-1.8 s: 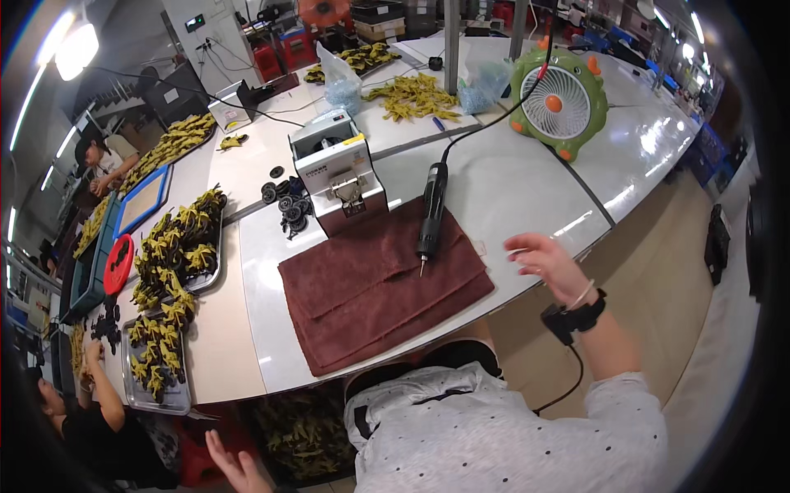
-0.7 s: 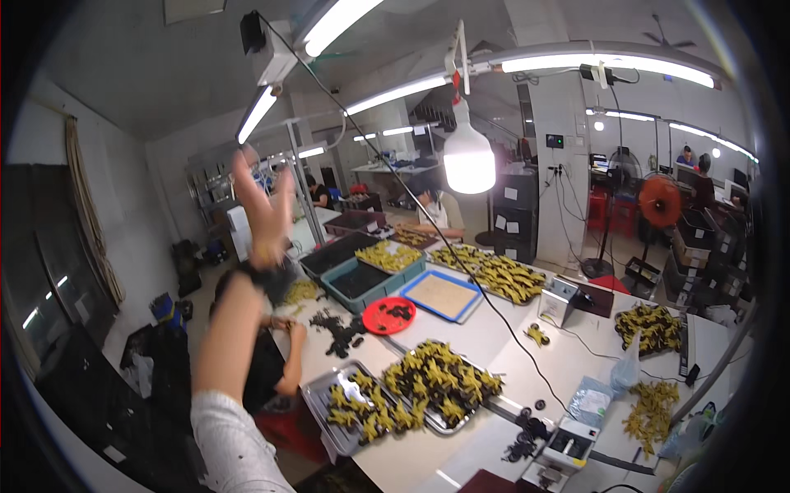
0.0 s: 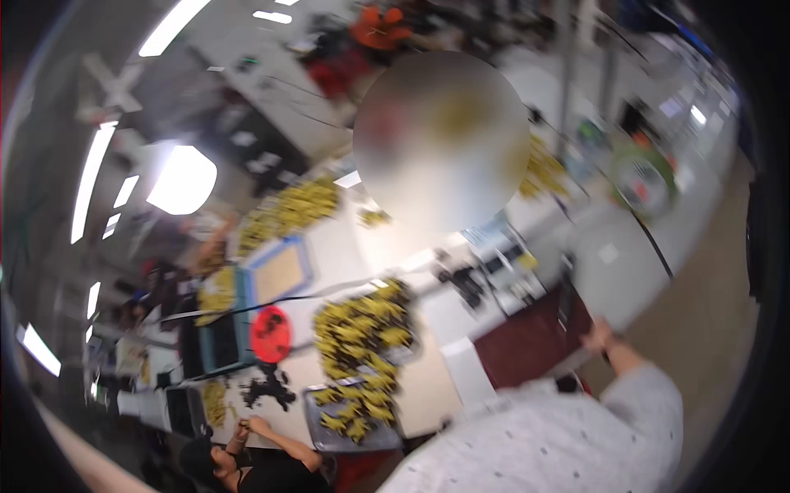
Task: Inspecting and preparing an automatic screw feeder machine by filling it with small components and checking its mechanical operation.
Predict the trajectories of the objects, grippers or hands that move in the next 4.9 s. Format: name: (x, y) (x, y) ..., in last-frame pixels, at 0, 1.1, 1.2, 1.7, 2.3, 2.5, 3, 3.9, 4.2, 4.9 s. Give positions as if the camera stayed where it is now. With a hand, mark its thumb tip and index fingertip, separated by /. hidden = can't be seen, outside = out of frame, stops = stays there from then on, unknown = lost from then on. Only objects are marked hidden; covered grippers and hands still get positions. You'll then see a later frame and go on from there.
black power adapter: hidden (403, 437) (411, 425) (494, 353) hidden hidden hidden hidden hidden (498, 348)
left hand: (76, 263)/(79, 254) (388, 458)/(405, 439) (398, 439)/(416, 424) (502, 358)/(485, 362) (478, 257)/(473, 259) (490, 281)/(479, 274) (479, 271)/(470, 265) (478, 271)/(468, 268) (490, 279)/(473, 270) (488, 298)/(479, 277)
right hand: (579, 339)/(586, 320) (598, 302)/(593, 276) (599, 306)/(594, 281) (552, 279)/(547, 263) (511, 233)/(504, 240) (530, 251)/(519, 246) (515, 236)/(506, 237) (515, 241)/(502, 249) (523, 250)/(508, 264) (528, 275)/(525, 235)

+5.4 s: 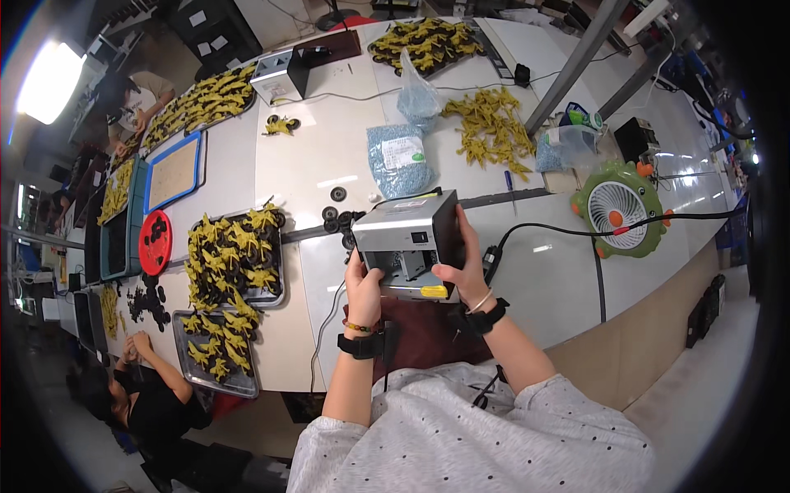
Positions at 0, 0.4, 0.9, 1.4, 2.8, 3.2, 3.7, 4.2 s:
silver and black screw feeder machine: (409, 246) (421, 247) (444, 237) (442, 243) (414, 244) (417, 240) (431, 241) (432, 222)
left hand: (381, 273)/(375, 238) (369, 257)/(386, 241) (401, 241)/(408, 231) (409, 244)/(416, 241) (364, 251)/(374, 239) (366, 249)/(381, 239) (388, 248)/(400, 242) (379, 231)/(392, 220)
right hand: (433, 268)/(461, 209) (439, 269)/(475, 210) (458, 232)/(469, 202) (449, 235)/(468, 209) (419, 249)/(449, 211) (409, 268)/(441, 214) (420, 261)/(444, 212) (455, 204)/(457, 187)

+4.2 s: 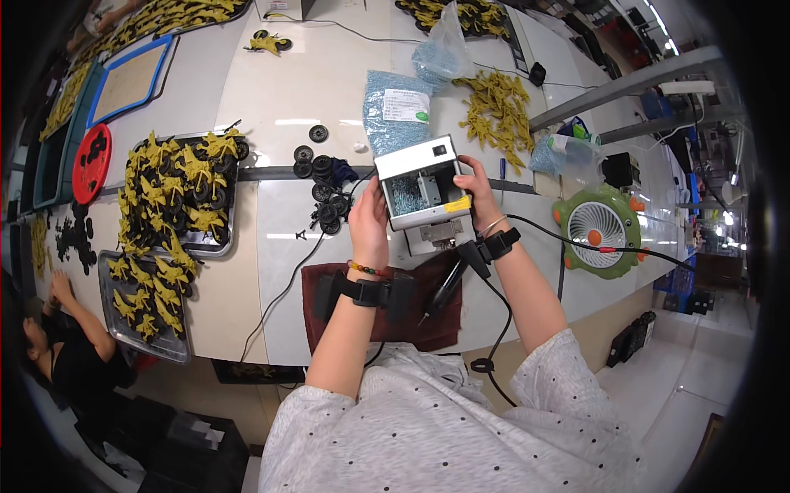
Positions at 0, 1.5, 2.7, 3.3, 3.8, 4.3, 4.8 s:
silver and black screw feeder machine: (425, 191) (451, 189) stops
left hand: (365, 187)/(380, 178) (384, 267)/(377, 254) (323, 258)/(311, 231) (379, 253)/(374, 235) (377, 250)/(373, 248) (381, 256)/(378, 255) (379, 285)/(379, 281)
right hand: (457, 178)/(457, 160) (414, 277)/(413, 267) (488, 266)/(494, 249) (411, 258)/(410, 248) (396, 260)/(395, 252) stops

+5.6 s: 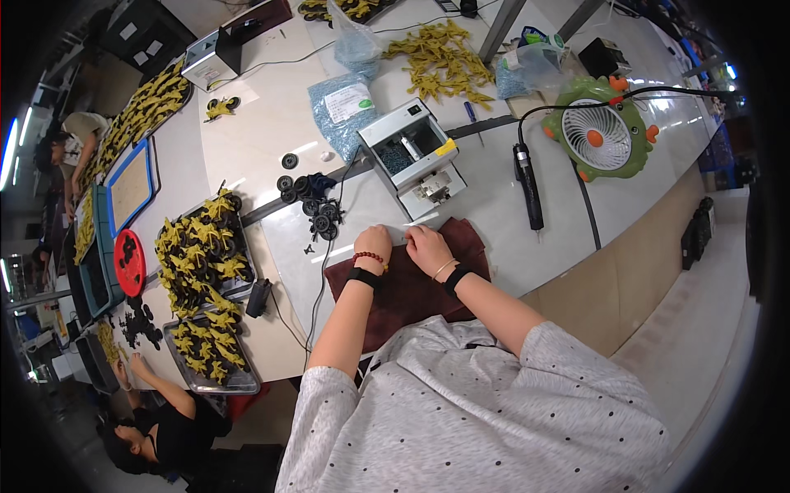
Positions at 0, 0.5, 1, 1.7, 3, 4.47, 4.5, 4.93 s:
left hand: (385, 234)/(379, 237) (371, 233)/(368, 241) (367, 258)/(364, 257) (425, 208)/(426, 238) (399, 205)/(402, 196) (377, 181)/(376, 184) (377, 181)/(377, 184) (380, 180)/(384, 180)
right hand: (410, 241)/(411, 237) (395, 244)/(395, 242) (372, 269)/(373, 264) (472, 181)/(439, 185) (547, 49)/(543, 48) (530, 184)/(516, 191) (531, 185)/(517, 191) (534, 195)/(522, 202)

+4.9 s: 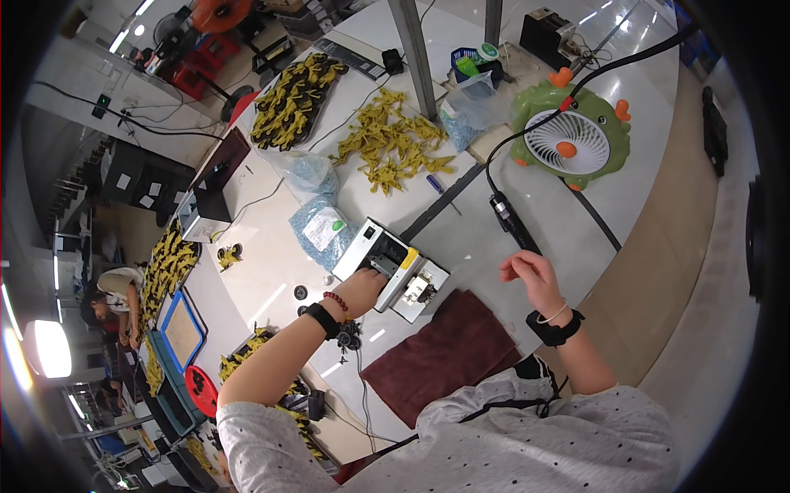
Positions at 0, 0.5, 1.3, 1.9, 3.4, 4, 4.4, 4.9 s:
silver and black screw feeder machine: (391, 269) (391, 269) (387, 268) (369, 297) (420, 376) (423, 382) (415, 382) (420, 374)
left hand: (375, 290)/(379, 287) (375, 288)/(379, 285) (344, 290)/(336, 284) (330, 315)/(334, 301) (367, 348)/(385, 329) (397, 325)/(413, 305) (396, 325)/(413, 304) (387, 335)/(404, 319)
right hand: (514, 258)/(505, 269) (512, 267)/(502, 277) (393, 228)/(384, 247) (396, 269)/(389, 285) (487, 342)/(456, 342) (498, 352)/(475, 330) (505, 356)/(474, 326) (517, 339)/(482, 310)

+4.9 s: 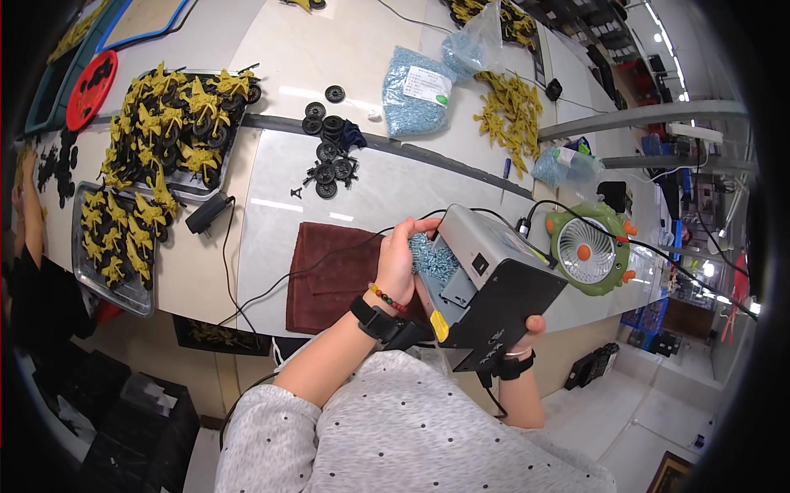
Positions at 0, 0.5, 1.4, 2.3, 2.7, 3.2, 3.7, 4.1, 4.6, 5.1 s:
silver and black screw feeder machine: (484, 286) (451, 265) (436, 265) (430, 273) stops
clear zip bag partly filled with blue screws: (565, 166) (565, 166) (565, 166) (565, 166) (566, 173) (573, 175) (539, 163) (471, 201) (453, 203) (459, 194)
handful of small blue screws: (426, 255) (386, 246) (365, 251) (338, 258) hidden hidden hidden hidden hidden hidden
left hand: (408, 219)/(436, 222) (371, 219)/(401, 218) (352, 223)/(368, 232) (340, 231)/(339, 239) (323, 207)/(314, 226) (370, 108)/(355, 136) (419, 98)/(400, 125) (522, 166)/(507, 182) (455, 192)/(442, 187) (466, 182)/(454, 179)
right hand: (532, 320)/(510, 279) (489, 280)/(462, 253) (455, 259)/(427, 246) (479, 241)/(474, 254) (584, 178)/(573, 178) (593, 172)/(589, 178) (567, 172)/(566, 186) (490, 182)/(480, 190) (488, 186)/(489, 202) (500, 192)/(489, 210)

